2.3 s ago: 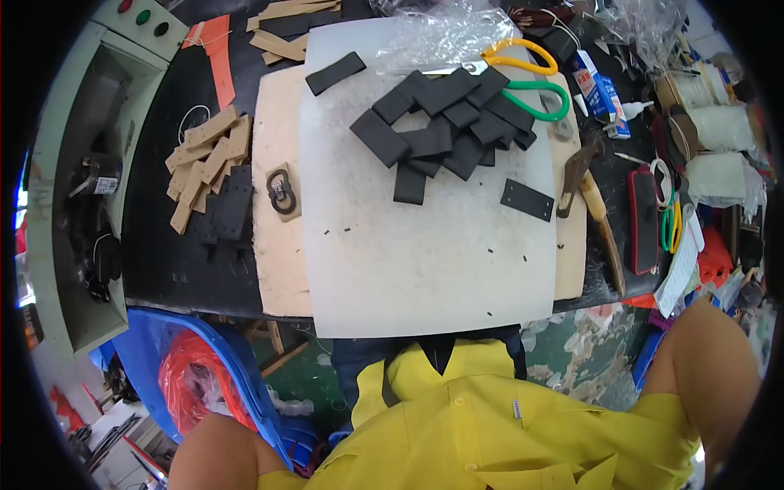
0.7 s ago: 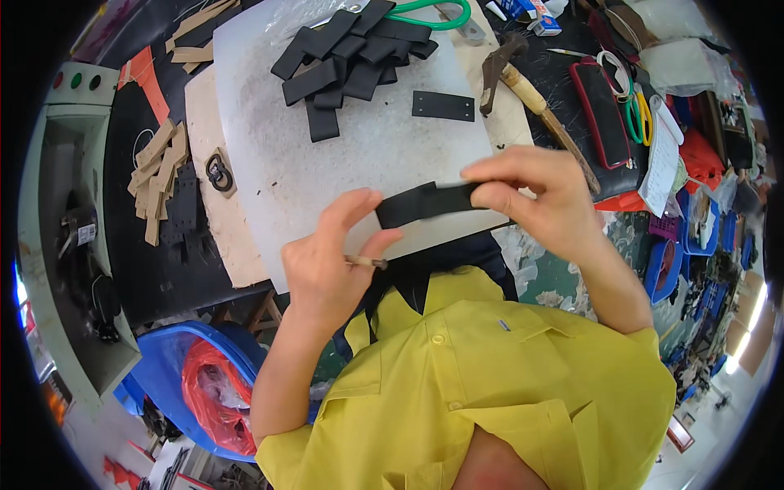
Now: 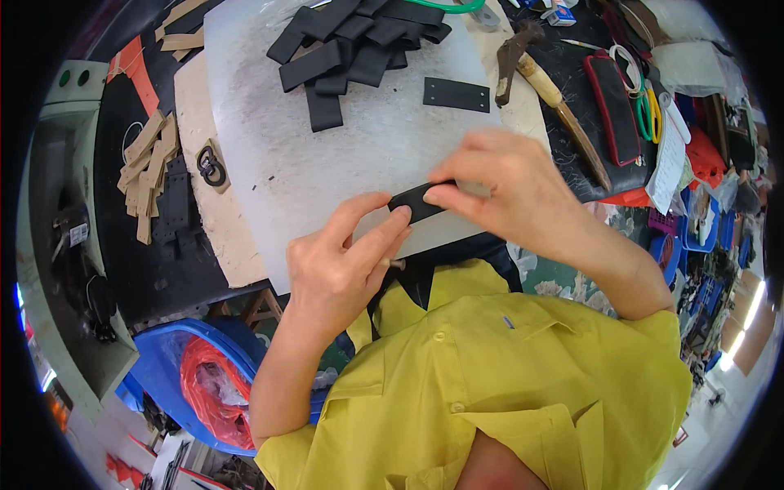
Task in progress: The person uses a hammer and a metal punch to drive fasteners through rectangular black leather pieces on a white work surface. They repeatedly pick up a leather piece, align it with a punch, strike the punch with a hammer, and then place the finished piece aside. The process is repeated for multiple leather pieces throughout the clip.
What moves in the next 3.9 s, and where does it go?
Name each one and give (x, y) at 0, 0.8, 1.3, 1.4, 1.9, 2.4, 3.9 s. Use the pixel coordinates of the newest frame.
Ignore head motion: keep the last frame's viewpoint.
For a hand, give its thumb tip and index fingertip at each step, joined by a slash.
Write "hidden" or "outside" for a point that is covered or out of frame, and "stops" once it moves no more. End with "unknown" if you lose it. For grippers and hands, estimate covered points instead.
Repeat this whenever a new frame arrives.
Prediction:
metal punch with wrapped shaft: hidden hidden hidden hidden (391, 262) (390, 266) (250, 239)
black template with four holes: (457, 94) (457, 94) (449, 97) (454, 86) (425, 204) stops
left hand: (395, 233)/(401, 215) (385, 232)/(395, 215) (387, 229)/(396, 217) (387, 228)/(396, 216) (394, 230)/(393, 216) (397, 234)/(402, 216) (271, 210)/(281, 195)
right hand: (445, 182)/(452, 167) (456, 214)/(461, 204) (473, 116)/(476, 102) (482, 107)/(478, 96) (446, 194)/(448, 188) (440, 193)/(445, 186) (471, 209)/(461, 199)

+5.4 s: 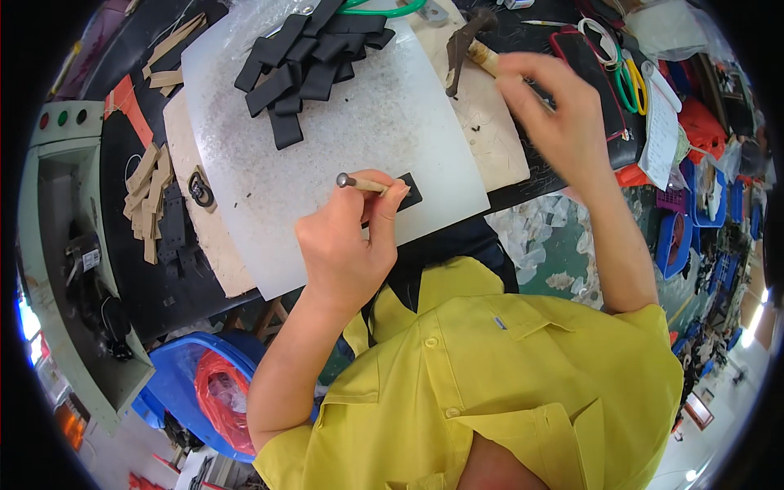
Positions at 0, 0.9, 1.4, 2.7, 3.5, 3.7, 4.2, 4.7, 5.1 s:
wooden-handled hammer: (486, 59) (568, 142) (500, 192) (487, 189) (477, 196) (477, 196) (479, 196) (445, 206) (440, 205)
metal punch with wrapped shaft: (364, 184) (410, 171) (341, 173) (390, 166) (351, 246) (352, 248) (350, 253) (346, 254) (241, 215)
black template with four holes: (404, 194) (404, 194) (404, 194) hidden (386, 195) (386, 196) (385, 197) (374, 200) (373, 204)
left hand: (396, 184)/(378, 196) (417, 181)/(403, 188) (363, 170)/(366, 169) (394, 171)/(386, 171) (365, 229)/(363, 215) (365, 229)/(364, 217) (362, 225)/(362, 217) (362, 224)/(357, 218) (253, 205)/(260, 196)
right hand: (487, 109)/(496, 89) (560, 158)/(601, 154) (512, 204)/(530, 187) (508, 192)/(519, 181) (512, 187)/(517, 178) (513, 187)/(517, 179) (514, 189)/(515, 178) (494, 189)/(491, 180) (495, 189)/(487, 179)

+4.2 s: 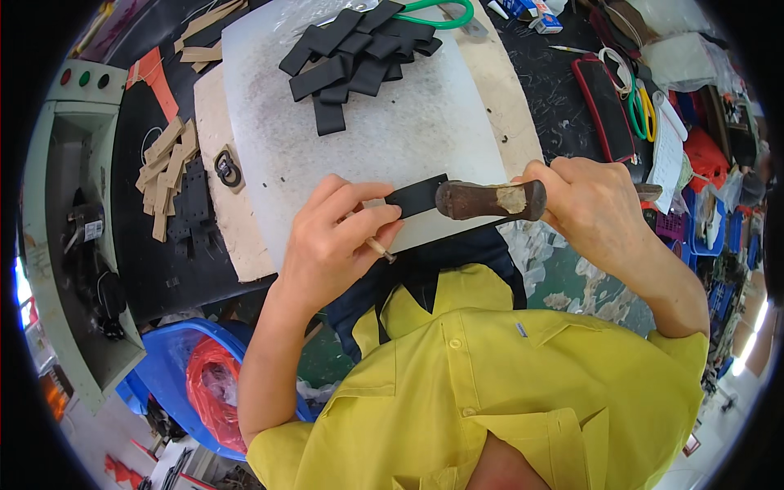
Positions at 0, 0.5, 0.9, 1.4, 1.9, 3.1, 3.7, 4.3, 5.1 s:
wooden-handled hammer: (510, 200) (481, 205) (477, 203) (479, 205) (480, 200) (587, 110) (478, 194) (489, 196) (542, 53)
metal punch with wrapped shaft: (377, 247) (374, 247) (270, 199) (354, 191) (361, 198) hidden (327, 198) (350, 182) (417, 179)
left hand: (390, 222)/(394, 212) (390, 221)/(389, 213) (284, 190)/(291, 183) (377, 195)/(364, 206) (379, 202)/(367, 209) (407, 203)/(389, 211) (359, 196)/(354, 197) (371, 184)/(366, 186) (417, 189)/(395, 195)
right hand: (536, 198)/(539, 187) (519, 196)/(519, 186) (520, 196)/(516, 185) (518, 191)/(516, 185) (518, 193)/(515, 186) (550, 156)/(578, 135) (509, 196)/(514, 191) (509, 201)/(518, 195) (566, 81)/(572, 61)

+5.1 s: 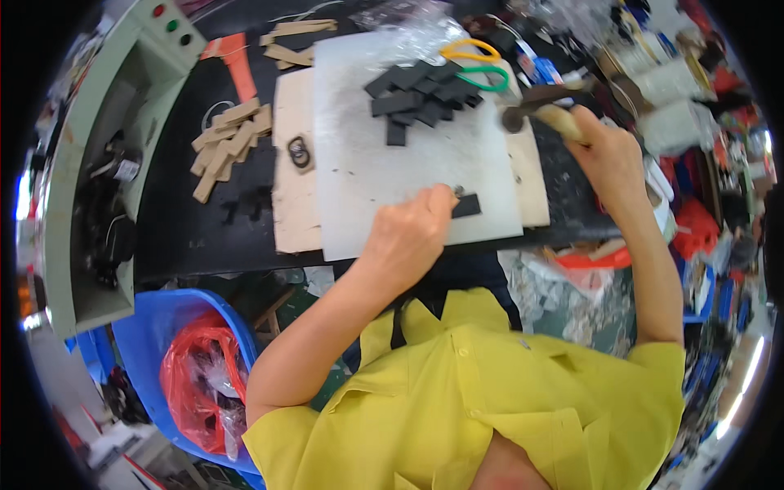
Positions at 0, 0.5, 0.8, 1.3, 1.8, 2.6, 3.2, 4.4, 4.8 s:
wooden-handled hammer: (555, 118) (546, 136) stops
metal punch with wrapped shaft: (456, 194) (405, 178) (437, 219) (395, 163) (356, 113) (404, 229) (411, 239) (416, 237) (418, 237)
black template with four holes: (463, 207) (447, 211) (477, 166) (492, 147) (492, 147) (492, 147) (492, 147) (477, 168) (448, 203)
black leather rectangle: hidden hidden (455, 207) (262, 161) hidden hidden hidden hidden hidden
black leather rectangle: hidden hidden (454, 210) (262, 163) hidden hidden hidden hidden hidden
black leather rectangle: (412, 75) (412, 75) (412, 75) (412, 78) (408, 226) (447, 206) (447, 204) (448, 207) hidden
black leather rectangle: (393, 103) (393, 103) (393, 103) (393, 103) (386, 87) (445, 207) (448, 200) (450, 203) hidden
left hand: (454, 202)/(438, 202) (421, 195)/(421, 190) (433, 216)/(431, 198) (265, 149)/(257, 139) (355, 120)/(367, 101) (426, 229)/(410, 183) (413, 228)/(431, 211) (418, 225)/(428, 212) (420, 226)/(431, 209)
right hand: (569, 139)/(575, 124) (462, 215)/(466, 201) (483, 183)/(488, 171) (426, 73)/(421, 65) (443, 255)/(435, 243) (463, 199)/(462, 196) (473, 214)/(476, 195) (493, 176)/(489, 170) (463, 204)/(467, 205)

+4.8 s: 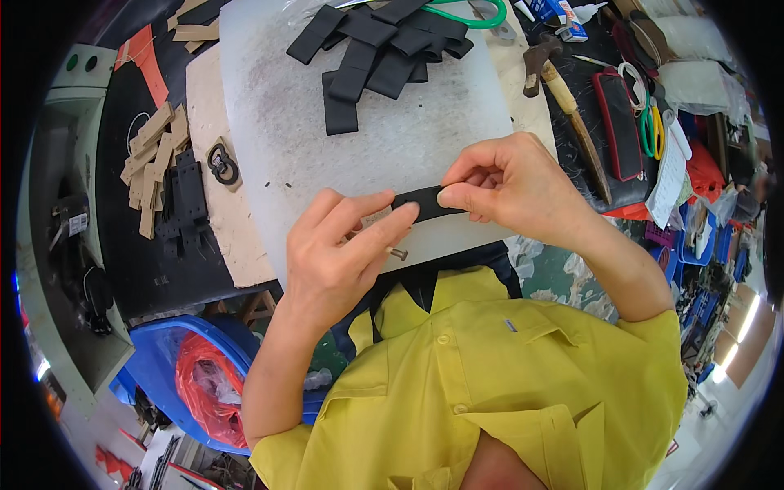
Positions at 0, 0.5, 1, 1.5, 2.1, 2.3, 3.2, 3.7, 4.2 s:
wooden-handled hammer: (559, 88) (559, 88) (559, 88) (559, 88) (559, 88) (559, 88) (557, 77) hidden (532, 203)
metal punch with wrapped shaft: (391, 250) (390, 249) (385, 248) (372, 244) (396, 159) (389, 165) (431, 187) (468, 180) (441, 189)
left hand: (393, 229)/(404, 212) (392, 230)/(404, 213) (387, 226)/(399, 214) (378, 215)/(375, 195) (420, 164)/(418, 159) (415, 169)/(412, 167) (449, 192)/(433, 203) (466, 194)/(451, 199) (442, 191)/(440, 190)
right hand: (447, 198)/(453, 194) (441, 205)/(453, 193) (459, 220)/(460, 204) (463, 211)/(462, 206) (466, 212)/(465, 207) (460, 214)/(472, 205) (557, 89)/(566, 76) (701, 248)/(701, 224) (530, 217)/(549, 198)

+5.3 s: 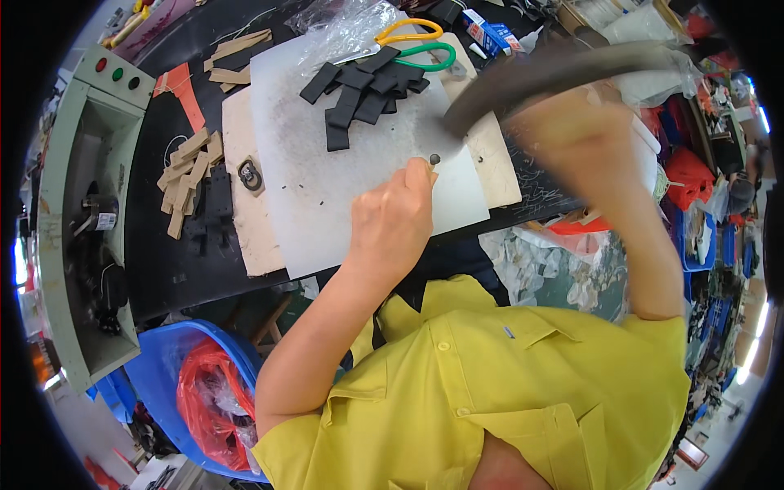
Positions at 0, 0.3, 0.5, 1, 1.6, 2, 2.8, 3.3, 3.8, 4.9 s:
wooden-handled hammer: (551, 92) (487, 182) (476, 197) (480, 198) (479, 197) (492, 116) (451, 193) (457, 195) (626, 112) hidden
metal punch with wrapped shaft: (434, 167) (420, 167) (408, 176) (333, 194) (349, 196) (383, 199) (335, 185) (354, 182) (394, 174) (389, 230)
black template with four holes: (394, 197) (394, 197) (394, 197) (394, 197) (394, 197) (394, 197) (394, 197) (394, 197) (394, 197) (431, 127)
left hand: (430, 180)/(415, 186) (420, 180)/(413, 180) (408, 183)/(405, 180) (352, 189)/(354, 193) (366, 200)/(359, 201) (383, 204)/(372, 210) (358, 188)/(354, 192) (366, 189)/(361, 188) (393, 189)/(379, 195) (372, 211)/(364, 198)
right hand: (537, 130)/(546, 112) (497, 190)/(509, 174) (486, 200)/(490, 188) (491, 203)/(488, 189) (492, 198)/(493, 190) (488, 146)/(502, 143) (468, 196)/(467, 185) (471, 197)/(469, 187) (606, 34)/(582, 32) (448, 129)/(447, 121)

